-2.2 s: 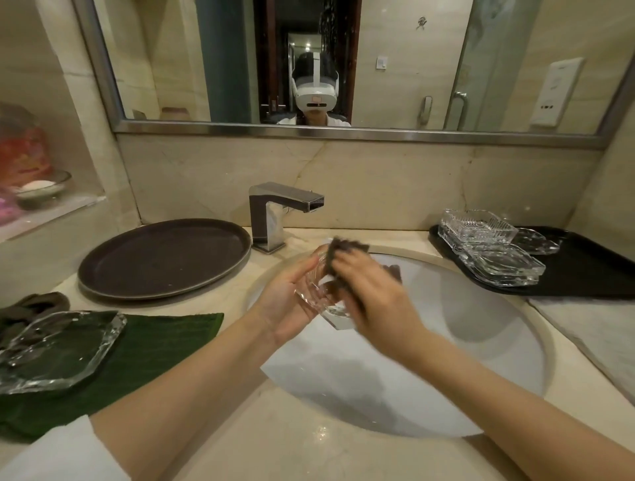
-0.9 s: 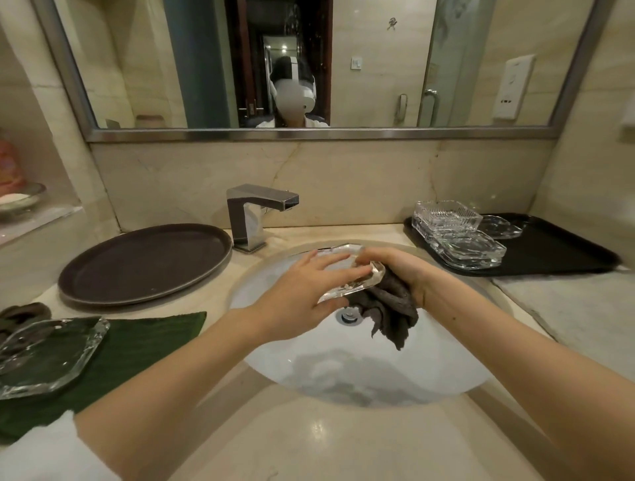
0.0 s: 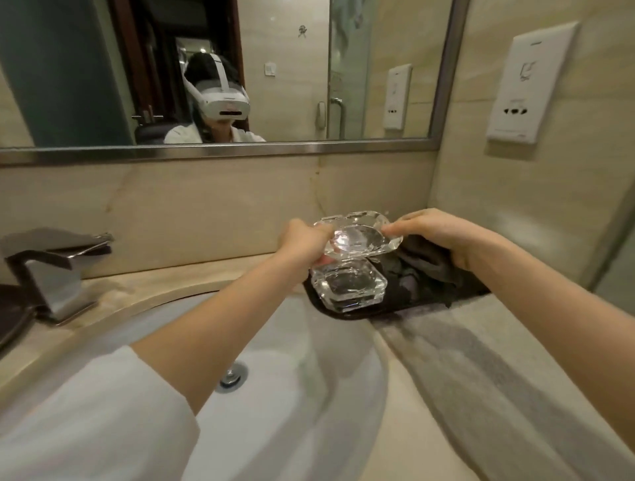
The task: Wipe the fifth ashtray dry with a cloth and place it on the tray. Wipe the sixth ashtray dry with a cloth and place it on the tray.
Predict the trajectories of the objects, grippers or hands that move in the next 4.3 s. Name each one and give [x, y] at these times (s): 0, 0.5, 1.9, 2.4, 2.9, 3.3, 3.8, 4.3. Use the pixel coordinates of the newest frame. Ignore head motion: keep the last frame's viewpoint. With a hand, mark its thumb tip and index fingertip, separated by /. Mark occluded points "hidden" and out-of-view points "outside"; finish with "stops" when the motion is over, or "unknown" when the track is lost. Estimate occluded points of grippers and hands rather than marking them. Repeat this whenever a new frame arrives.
clear glass ashtray: [357, 238] [399, 216] [380, 241] stops
dark gray cloth: [422, 266] [450, 233] [389, 198] [233, 295] outside outside outside outside
left hand: [331, 232]/[326, 238] [383, 206]/[366, 213] [363, 195]/[356, 193] [185, 304]/[186, 277] outside outside outside outside
right hand: [376, 231]/[381, 240] [409, 215]/[416, 221] [377, 191]/[377, 193] [206, 276]/[205, 275] outside outside outside outside

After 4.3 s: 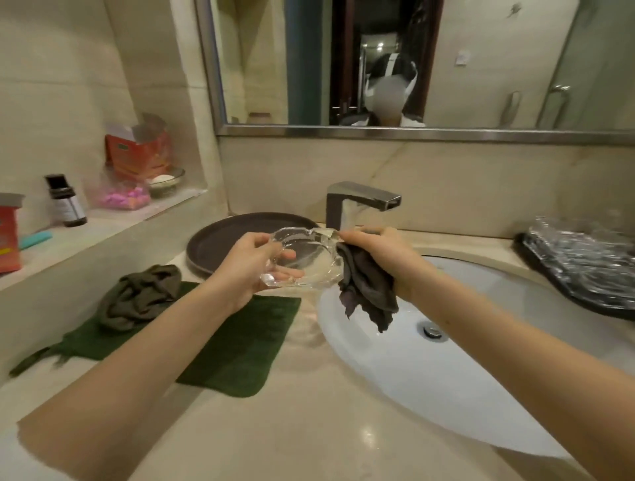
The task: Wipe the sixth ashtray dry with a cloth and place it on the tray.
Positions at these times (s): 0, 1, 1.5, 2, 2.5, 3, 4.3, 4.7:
clear glass ashtray: [305, 258] [419, 278] [418, 277] [437, 264] [414, 267] [420, 275] [419, 297] [396, 266]
dark gray cloth: [365, 285] [417, 278] [439, 268] [492, 273] [485, 260] [417, 293] [429, 270] [431, 281]
left hand: [284, 244]/[282, 238] [399, 258]/[417, 258] [407, 252]/[418, 242] [411, 248]/[431, 235] [396, 245]/[401, 240] [400, 248]/[413, 253] [408, 250]/[425, 243] [376, 230]/[384, 234]
right hand: [335, 233]/[335, 246] [411, 293]/[406, 269] [442, 276]/[432, 259] [476, 270]/[483, 256] [477, 249]/[483, 236] [423, 312]/[402, 292] [424, 280]/[422, 249] [436, 298]/[424, 270]

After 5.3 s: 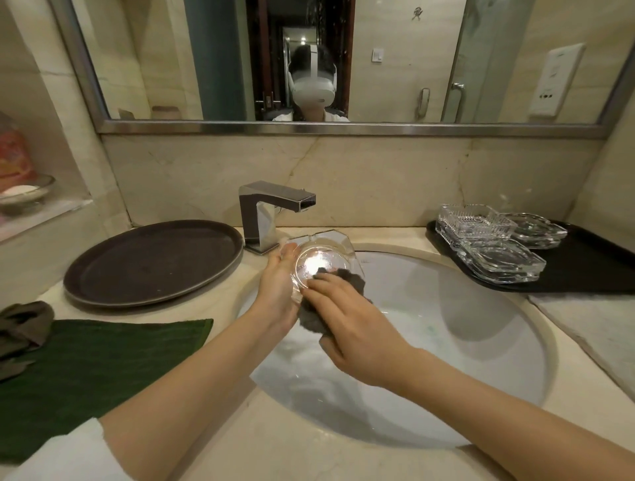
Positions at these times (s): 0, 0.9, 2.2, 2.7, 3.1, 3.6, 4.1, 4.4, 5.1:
clear glass ashtray: [325, 266] [332, 270] [340, 288] [334, 288] [335, 275] [326, 284] [349, 292] [343, 288] [341, 297]
dark gray cloth: [327, 301] [370, 270] [354, 277] [360, 288] [375, 320] [337, 295] [366, 261] stops
left hand: [296, 244]/[303, 244] [311, 248]/[315, 244] [311, 256]/[323, 251] [306, 256]/[319, 253] [311, 246]/[323, 243] [325, 245]/[359, 268] [334, 255]/[366, 260] [326, 253]/[361, 255] [326, 255]/[359, 258]
right hand: [324, 322]/[306, 291] [375, 273]/[360, 255] [368, 300]/[358, 292] [368, 293]/[352, 300] [342, 281]/[348, 295] [339, 286]/[339, 283] [364, 258]/[362, 253] [361, 260]/[359, 251] [376, 238]/[366, 237]

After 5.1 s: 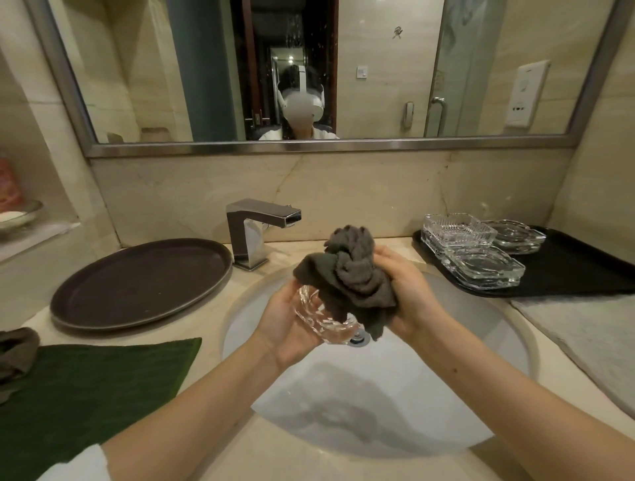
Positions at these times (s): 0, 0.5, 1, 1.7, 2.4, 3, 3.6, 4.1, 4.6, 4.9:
clear glass ashtray: [326, 310] [312, 304] [311, 295] [330, 298] [320, 283] [326, 283] [350, 290] [324, 280] stops
dark gray cloth: [350, 278] [320, 303] [317, 305] [372, 309] [334, 293] [338, 294] [317, 300] [313, 326] [355, 292] [330, 331]
left hand: [310, 269]/[343, 271] [311, 277]/[335, 282] [308, 267]/[331, 269] [306, 257]/[330, 272] [309, 261]/[338, 274] [310, 262]/[333, 270] [300, 259]/[334, 274] [288, 264]/[323, 277] [293, 256]/[323, 270] [296, 261]/[322, 271]
right hand: [358, 251]/[348, 250] [323, 295]/[313, 284] [321, 296]/[312, 275] [347, 273]/[333, 282] [326, 305]/[322, 282] [345, 303]/[344, 306] [317, 290]/[308, 267] [313, 323]/[301, 320] [357, 287]/[347, 286] [338, 346]/[321, 311]

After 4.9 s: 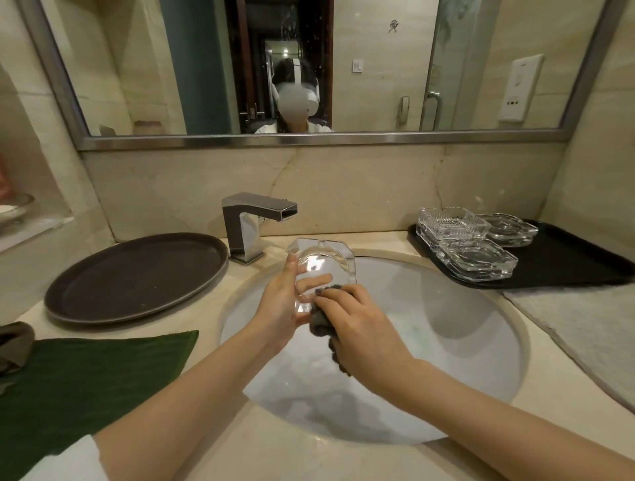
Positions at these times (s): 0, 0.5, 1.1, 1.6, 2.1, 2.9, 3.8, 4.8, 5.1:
clear glass ashtray: [321, 275] [335, 287] [331, 287] [329, 287] [346, 265] [506, 209] [505, 223] hidden hidden
dark gray cloth: [326, 322] [358, 269] [343, 327] [339, 320] [400, 323] [566, 241] [550, 242] [540, 213] [534, 213]
left hand: [292, 253]/[318, 264] [305, 256]/[332, 273] [305, 258]/[329, 279] [306, 259]/[330, 279] [327, 245]/[342, 250] [496, 202]/[472, 188] [498, 203]/[490, 217] [527, 195]/[518, 188] [516, 192]/[521, 193]
right hand: [334, 337]/[318, 303] [361, 266]/[354, 259] [350, 324]/[336, 321] [345, 321]/[324, 317] [356, 265]/[364, 277] [524, 198]/[531, 198] [516, 215]/[524, 216] [542, 164]/[537, 182] [562, 150]/[537, 174]

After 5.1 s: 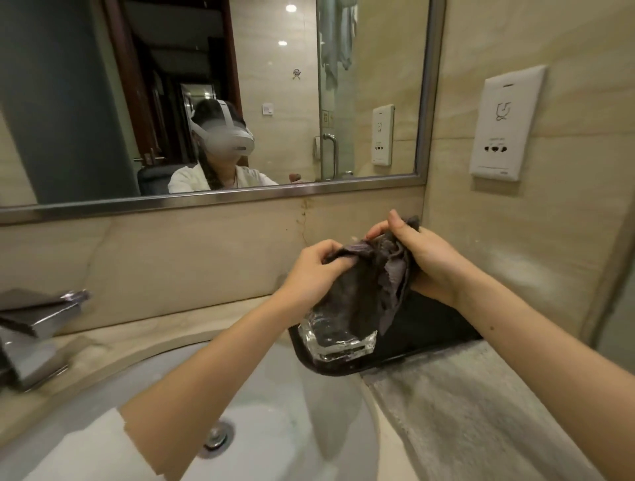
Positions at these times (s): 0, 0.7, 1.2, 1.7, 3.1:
dark gray cloth: [371, 283] [323, 402] [276, 423] [291, 422] [445, 440]
left hand: [354, 257]/[356, 261] [240, 356]/[240, 345] [233, 365]/[223, 373] [244, 359]/[261, 360] outside/[446, 400]
right hand: [383, 212]/[365, 239] [387, 395]/[349, 356] [280, 382]/[270, 380] [306, 383]/[305, 324] [452, 421]/[441, 375]

